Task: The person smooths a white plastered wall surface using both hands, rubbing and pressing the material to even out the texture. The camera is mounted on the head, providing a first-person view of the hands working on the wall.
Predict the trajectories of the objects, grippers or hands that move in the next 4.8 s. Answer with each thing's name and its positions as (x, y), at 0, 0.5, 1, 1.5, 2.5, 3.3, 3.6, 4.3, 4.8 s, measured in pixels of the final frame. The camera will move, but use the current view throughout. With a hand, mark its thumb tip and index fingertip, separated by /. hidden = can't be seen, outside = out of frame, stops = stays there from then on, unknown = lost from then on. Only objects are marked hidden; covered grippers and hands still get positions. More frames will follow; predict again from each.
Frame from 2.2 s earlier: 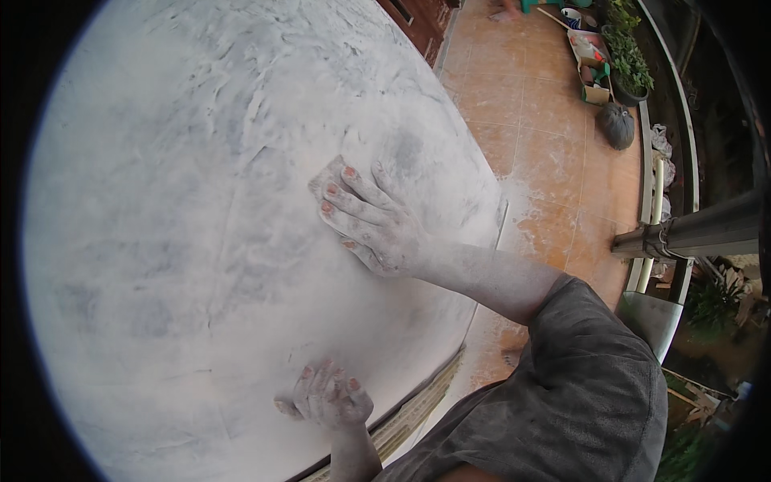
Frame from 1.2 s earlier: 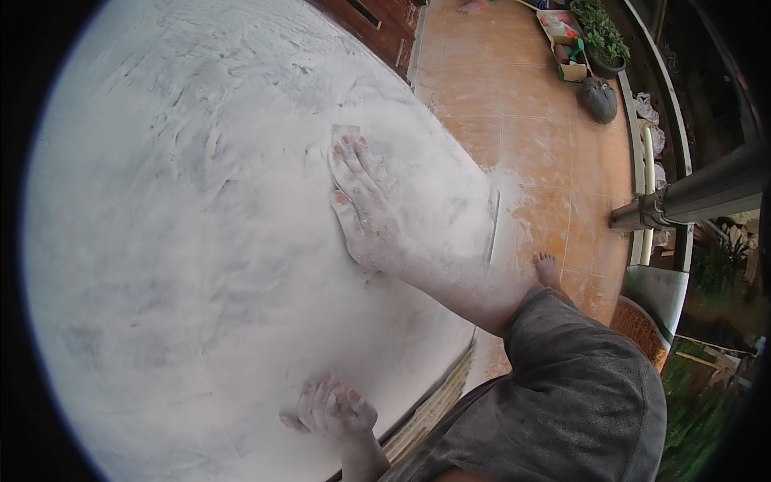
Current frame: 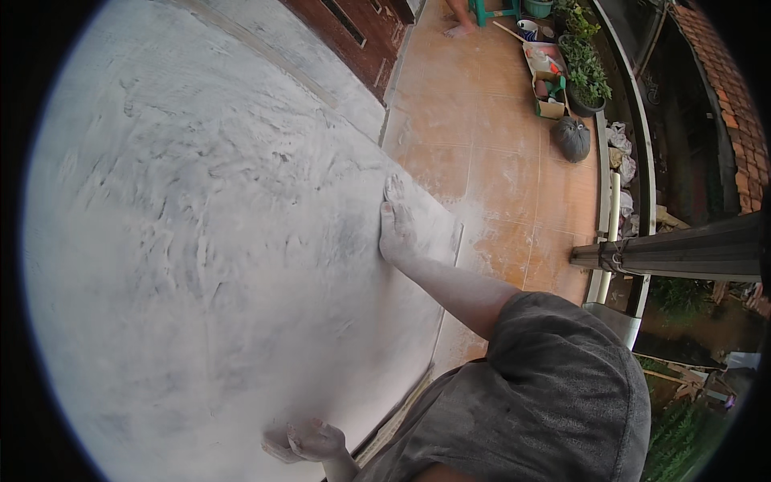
piece of sandpaper: (393, 190) (445, 249) (483, 256) (398, 389) (224, 229) (289, 359) (350, 324) (256, 364) (196, 385)
left hand: (311, 423)/(283, 424) (303, 415)/(282, 416) (384, 404)/(368, 396) (395, 400)/(389, 396) (309, 230)/(267, 256) (302, 325)/(293, 372) (342, 298)/(319, 339) (300, 324)/(270, 357) (264, 349)/(243, 388)
right hand: (376, 202)/(374, 182) (444, 248)/(447, 244) (471, 253)/(478, 247) (386, 380)/(386, 381) (337, 195)/(320, 198) (348, 195)/(321, 195) (343, 230)/(323, 226) (324, 247)/(306, 244) (326, 250)/(311, 245)

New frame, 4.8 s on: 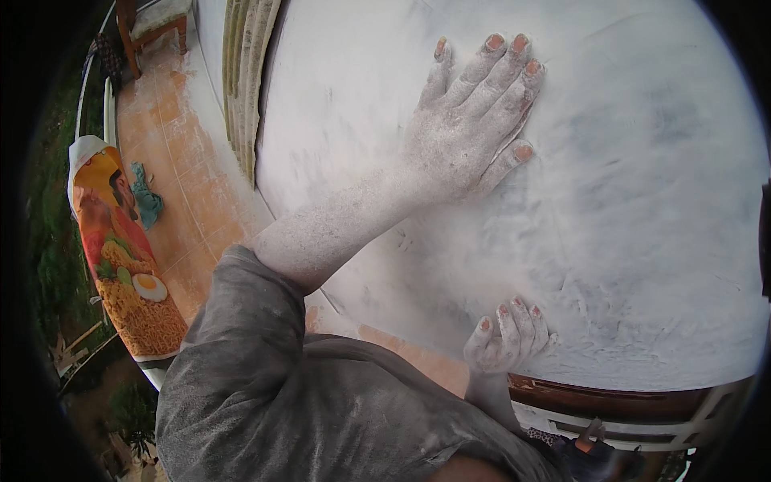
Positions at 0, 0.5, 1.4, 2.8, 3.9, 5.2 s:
piece of sandpaper: (525, 96) (420, 48) (365, 97) (405, 208) (463, 41) (462, 47)
left hand: (474, 185)/(471, 124) (439, 111)/(409, 50) (379, 149)/(348, 114) (421, 230)/(396, 179) (466, 106)/(437, 42) (450, 94)/(454, 39)

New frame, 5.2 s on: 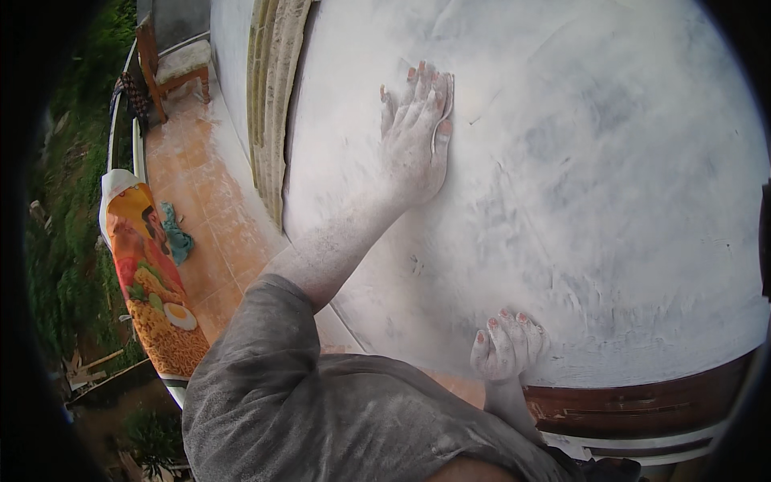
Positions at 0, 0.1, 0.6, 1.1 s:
piece of sandpaper: (445, 94) (430, 63) (491, 176) (494, 205)
left hand: (440, 135)/(437, 88) (438, 124)/(432, 79) (491, 206)/(496, 153) (471, 233)/(487, 198)

